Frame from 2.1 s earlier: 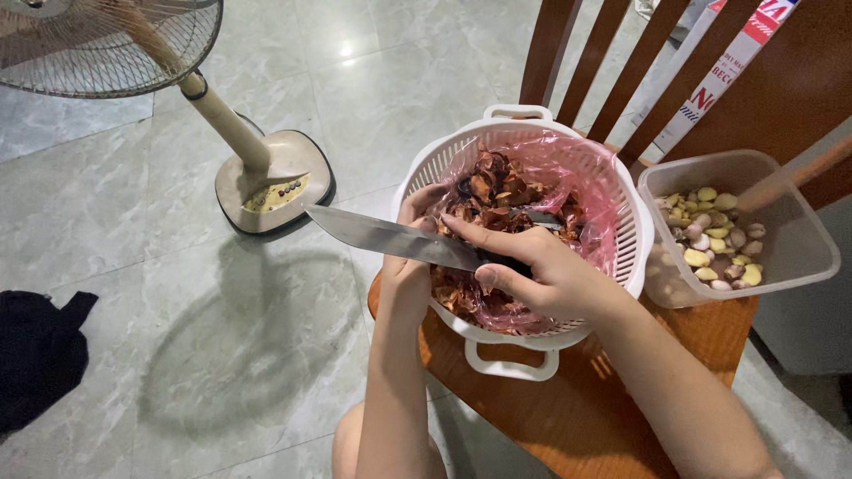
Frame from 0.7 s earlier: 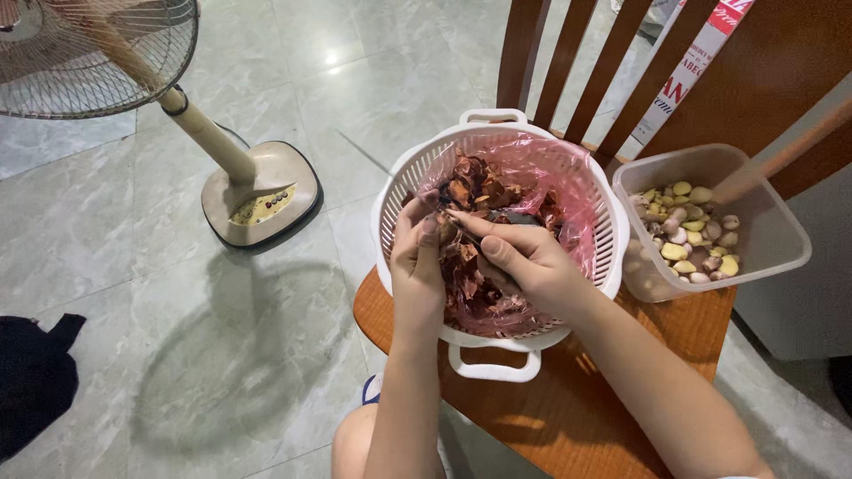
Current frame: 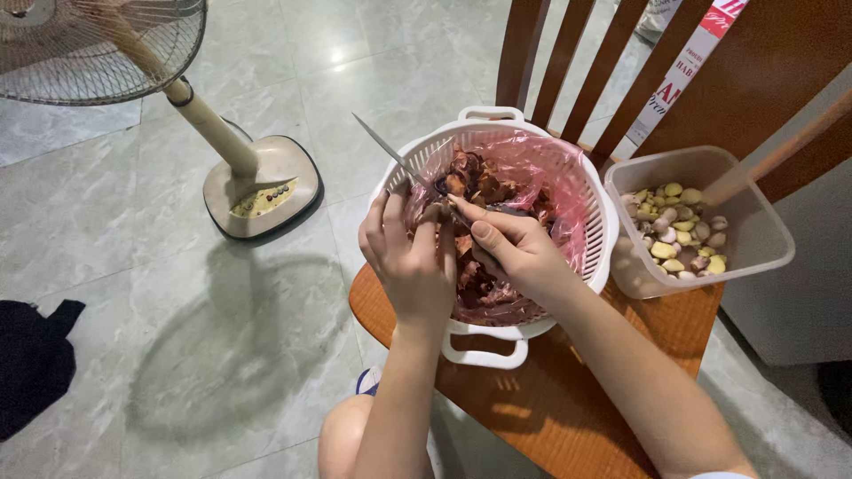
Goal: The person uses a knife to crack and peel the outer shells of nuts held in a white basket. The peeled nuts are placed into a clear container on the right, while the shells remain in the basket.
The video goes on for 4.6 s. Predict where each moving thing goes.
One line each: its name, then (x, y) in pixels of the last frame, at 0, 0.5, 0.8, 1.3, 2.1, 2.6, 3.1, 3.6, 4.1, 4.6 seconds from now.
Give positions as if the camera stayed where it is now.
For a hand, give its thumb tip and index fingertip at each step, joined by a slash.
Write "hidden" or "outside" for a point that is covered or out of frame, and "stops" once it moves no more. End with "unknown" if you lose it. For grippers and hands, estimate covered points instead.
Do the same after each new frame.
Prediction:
black-handled kitchen knife: (446, 204) (455, 200) (459, 200) (463, 197) (461, 204) (455, 205) (459, 204) (467, 199) (458, 183) (468, 189)
small brown nut: (438, 212) (434, 212) (430, 210) (435, 207) (438, 212) (432, 212) (430, 210) (413, 230) hidden hidden
left hand: (447, 226)/(434, 208) (434, 226)/(426, 210) (431, 218)/(428, 211) (432, 217)/(426, 205) (435, 224)/(432, 211) (431, 216)/(434, 213) (423, 217)/(423, 211) (413, 230)/(411, 225) (614, 236)/(605, 215) (754, 191)/(789, 152)
right hand: (475, 226)/(452, 201) (486, 217)/(455, 199) (491, 215)/(456, 197) (493, 210)/(458, 198) (492, 212)/(451, 208) (489, 215)/(449, 210) (488, 215)/(454, 204) (492, 210)/(461, 191) (498, 203)/(466, 183) (497, 205)/(463, 187)

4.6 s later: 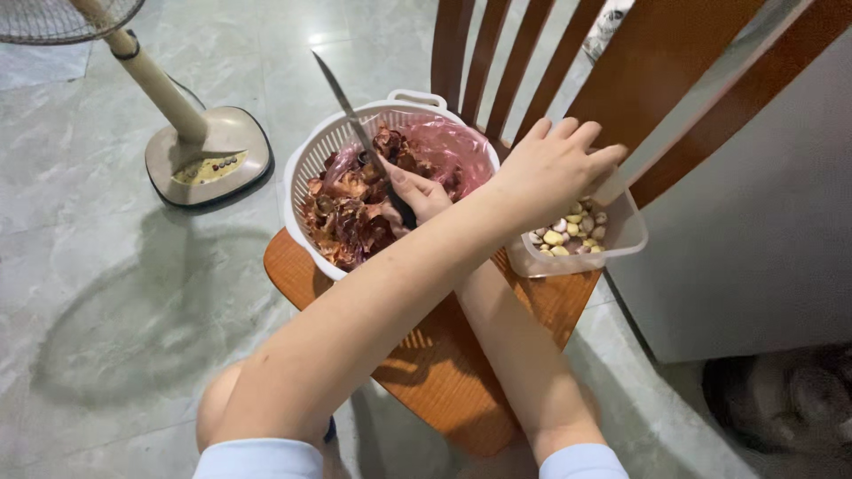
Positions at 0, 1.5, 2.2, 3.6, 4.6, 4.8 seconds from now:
black-handled kitchen knife: (371, 153) (378, 164) (361, 168) (371, 163) (349, 169) (348, 170)
left hand: (594, 180)/(620, 151) (340, 184)/(337, 174) (346, 180)/(336, 164) (339, 176)/(342, 165) stops
right hand: (393, 169)/(371, 152) (396, 177)/(377, 164) (381, 183)/(360, 166) (387, 179)/(370, 173) (370, 190)/(356, 157) (369, 191)/(352, 164)

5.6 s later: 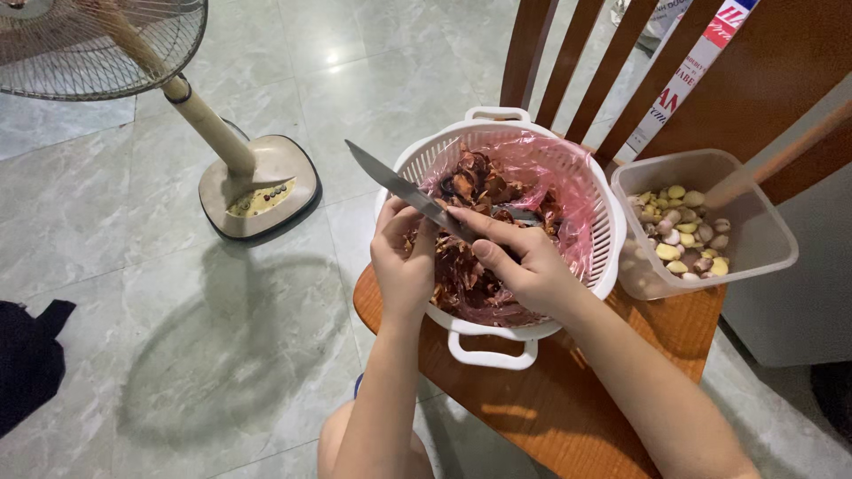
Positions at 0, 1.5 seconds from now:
black-handled kitchen knife: (445, 218) (459, 204)
right hand: (474, 245)/(455, 208) (494, 224)/(463, 202)

